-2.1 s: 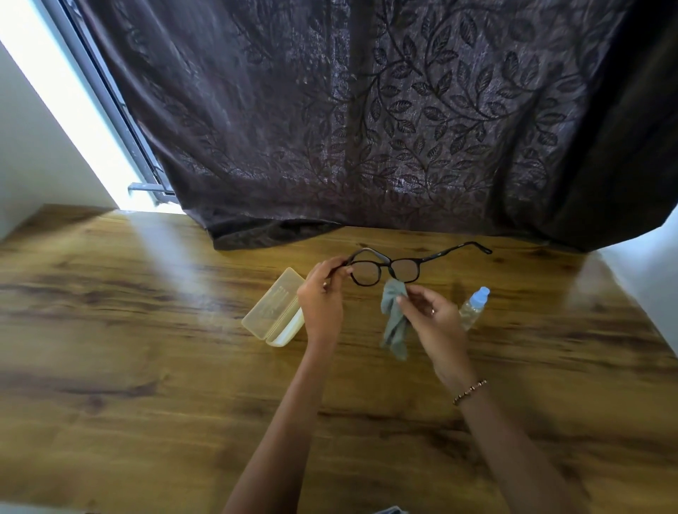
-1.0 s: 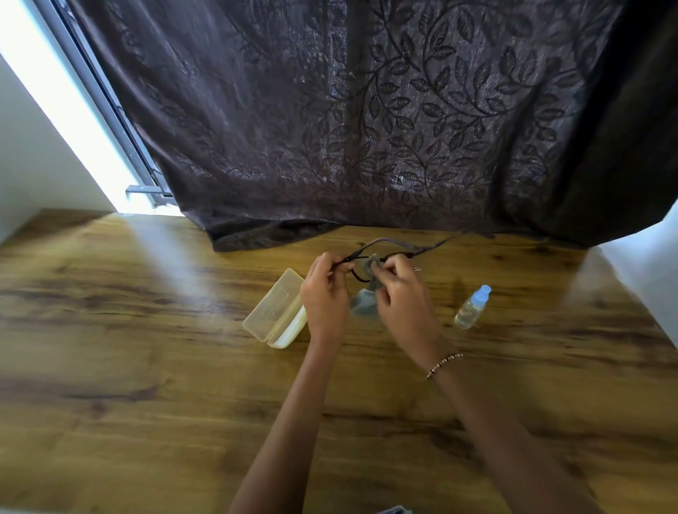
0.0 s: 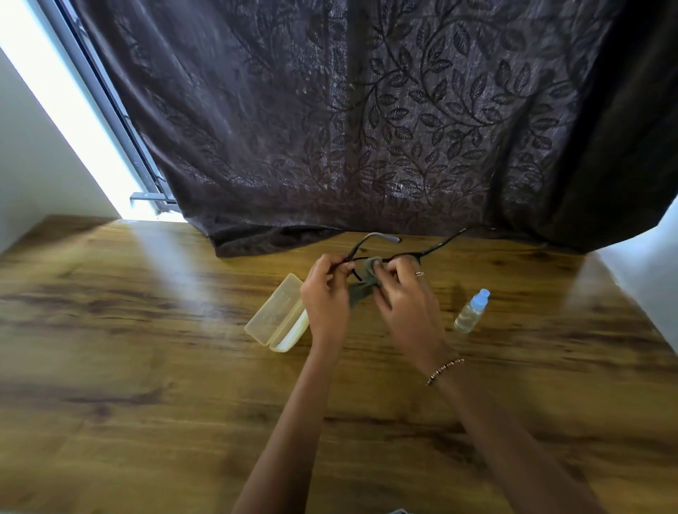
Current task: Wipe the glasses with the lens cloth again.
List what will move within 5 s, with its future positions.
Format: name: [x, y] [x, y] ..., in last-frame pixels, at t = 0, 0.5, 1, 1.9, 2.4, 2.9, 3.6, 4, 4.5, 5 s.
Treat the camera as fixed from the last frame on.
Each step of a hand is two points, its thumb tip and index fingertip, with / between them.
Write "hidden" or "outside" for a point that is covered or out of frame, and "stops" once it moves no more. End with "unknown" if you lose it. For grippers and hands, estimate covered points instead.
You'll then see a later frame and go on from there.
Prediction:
black-framed glasses: [383, 261] [386, 271] [372, 275] [372, 292] [369, 287] [373, 293] [376, 287] [370, 280] [360, 277] [355, 276]
grey-green lens cloth: [364, 278] [367, 291] [363, 323] [395, 295] [383, 303] [394, 294] [387, 298] [366, 330] [356, 335] [366, 308]
left hand: [343, 264]/[348, 260] [362, 255]/[365, 272] [377, 271]/[375, 275] [379, 287]/[373, 288] [375, 280]/[371, 283] [376, 287]/[378, 291] [378, 279]/[379, 280] [374, 271]/[375, 276] [361, 270]/[362, 276] [359, 266]/[344, 266]
right hand: [376, 289]/[378, 266] [383, 294]/[380, 280] [386, 307]/[374, 291] [403, 295]/[401, 280] [388, 308]/[387, 300] [399, 285]/[395, 278] [393, 288]/[388, 277] [365, 317]/[360, 304] [363, 319]/[357, 307] [382, 283]/[377, 277]

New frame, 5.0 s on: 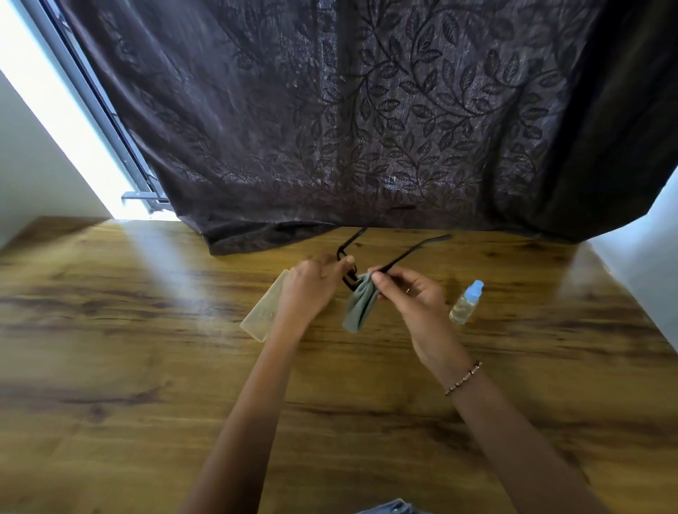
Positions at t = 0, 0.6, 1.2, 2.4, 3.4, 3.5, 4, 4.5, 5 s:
black-framed glasses: [350, 270] [351, 262] [354, 273] [336, 265] [357, 297] [392, 306] [413, 280] [397, 265] [353, 262]
grey-green lens cloth: [360, 301] [370, 281] [374, 280] [402, 281] [401, 276] [392, 271] [401, 268] [401, 284] [378, 281]
left hand: [353, 260]/[338, 260] [364, 267]/[354, 260] [358, 272]/[364, 267] [337, 265]/[336, 260] [308, 261]/[319, 245] [306, 270]/[319, 258] [373, 318]/[379, 304] [362, 296]/[374, 297] [364, 261]/[368, 259]
right hand: [375, 277]/[370, 270] [392, 263]/[389, 255] [371, 267]/[363, 255] [405, 263]/[400, 262] [408, 253]/[401, 246] [416, 250]/[411, 241] [415, 246]/[414, 261] [404, 258]/[413, 246] [387, 267]/[395, 261]

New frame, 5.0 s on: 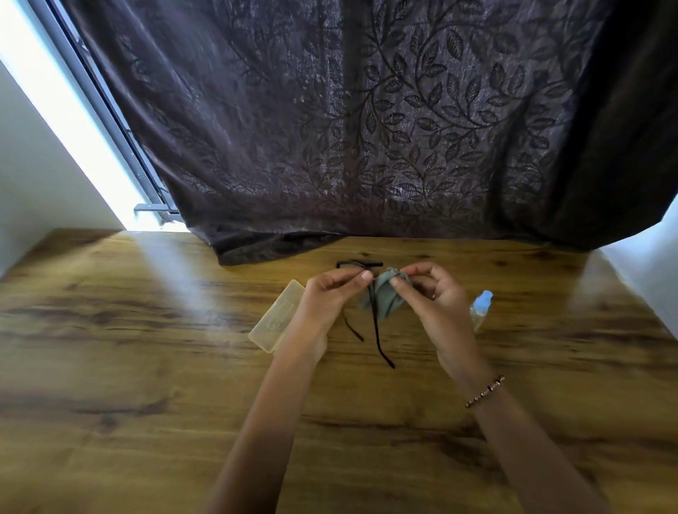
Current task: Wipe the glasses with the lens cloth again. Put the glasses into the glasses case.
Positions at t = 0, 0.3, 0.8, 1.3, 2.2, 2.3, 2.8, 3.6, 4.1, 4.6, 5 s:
black-framed glasses: [360, 273] [353, 268] [351, 254] [335, 239] [383, 236] [382, 241] [386, 290] [370, 317] [368, 328] [357, 362] [354, 363]
grey-green lens cloth: [386, 293] [373, 293] [379, 308] [383, 316] [425, 336] stops
left hand: [372, 273]/[375, 270] [370, 268]/[373, 268] [358, 248]/[362, 246] [335, 231]/[342, 227] [337, 257]/[350, 258] [332, 263]/[342, 260] [327, 286]/[348, 281] [335, 295]/[330, 291] [333, 330]/[337, 322] [321, 369]/[324, 366] [310, 366]/[307, 366]
right hand: [394, 278]/[402, 272] [386, 276]/[385, 272] [372, 289]/[373, 286] [370, 297]/[372, 293] [420, 306]/[419, 307] [431, 280]/[423, 291] [418, 270]/[415, 275] [403, 313]/[401, 306] [399, 313]/[407, 302] [380, 341]/[386, 340] [380, 336]/[386, 339]

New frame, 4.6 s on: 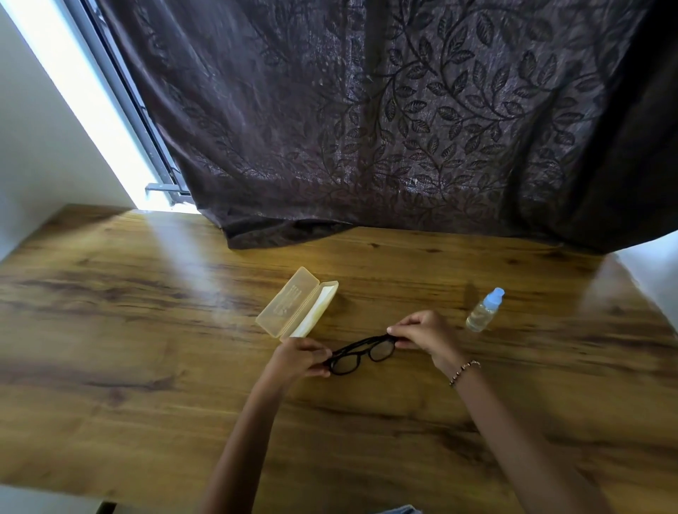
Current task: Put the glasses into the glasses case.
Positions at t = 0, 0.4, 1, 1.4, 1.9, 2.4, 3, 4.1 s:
black-framed glasses: [362, 352] [359, 353] [358, 351] [358, 351] [358, 351] [357, 353] [348, 297] [342, 303]
translucent yellowish glasses case: [298, 305] [298, 305] [298, 304] [329, 292] [339, 288] [340, 287] [341, 290] [342, 295]
left hand: [327, 357]/[329, 354] [315, 353]/[313, 353] [271, 317]/[264, 312] [293, 283]/[295, 282] [303, 284]/[302, 278] stops
right hand: [387, 332]/[393, 331] [387, 327]/[393, 331] [335, 283]/[341, 291] [369, 301]/[373, 304] [389, 322]/[387, 322] [391, 339]/[383, 337] [385, 290]/[379, 288] [367, 297]/[371, 294]

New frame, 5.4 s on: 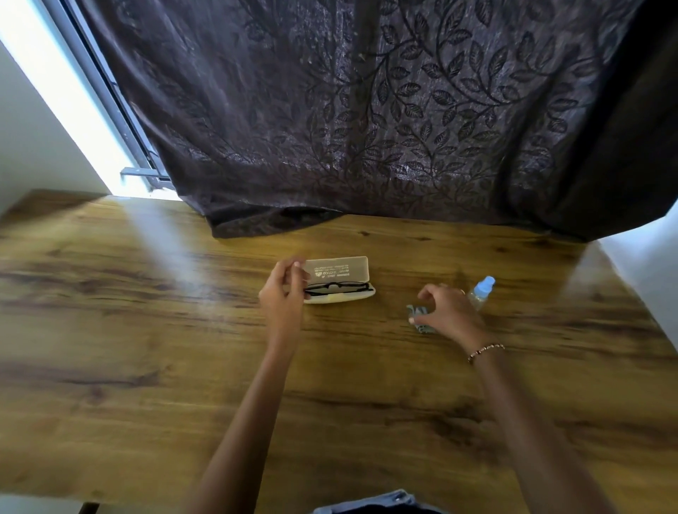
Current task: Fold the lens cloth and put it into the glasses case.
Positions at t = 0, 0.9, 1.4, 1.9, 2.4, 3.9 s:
grey-green lens cloth: [420, 318] [401, 317] [404, 318] [410, 320] [399, 309] [392, 306]
left hand: [296, 266]/[303, 260] [387, 297]/[386, 296] [391, 296]/[390, 298] [398, 325]/[395, 306] [388, 305]/[387, 290] [375, 260]/[387, 285]
right hand: [411, 319]/[419, 298] [410, 306]/[407, 301] [399, 320]/[399, 302] [408, 296]/[414, 289] [406, 311]/[409, 270] [383, 261]/[381, 267]

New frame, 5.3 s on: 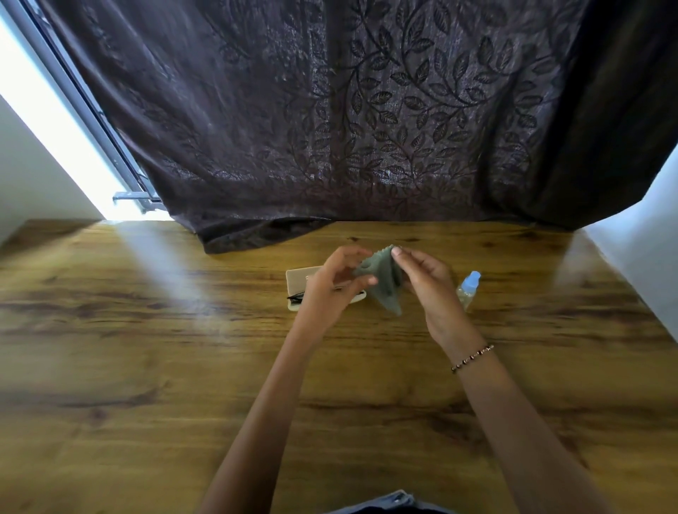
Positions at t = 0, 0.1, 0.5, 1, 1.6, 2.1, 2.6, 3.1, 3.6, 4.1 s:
grey-green lens cloth: [383, 278] [383, 276] [371, 287] [370, 295] [367, 296] [362, 292] [367, 294] [367, 290] [361, 281] [361, 284]
left hand: [375, 276]/[370, 254] [368, 276]/[368, 264] [358, 269]/[353, 245] [351, 268]/[356, 264] [350, 268]/[357, 262] [353, 266]/[357, 255] [349, 266]/[358, 265] [349, 273]/[354, 262] [349, 269]/[354, 257] [340, 264]/[354, 264]
right hand: [393, 250]/[385, 252] [394, 249]/[385, 250] [377, 270]/[378, 258] [389, 269]/[383, 265] [385, 270]/[381, 263] [378, 273]/[379, 258] [380, 268]/[375, 263] [378, 272]/[374, 262] [373, 274]/[371, 256] [384, 265]/[372, 262]

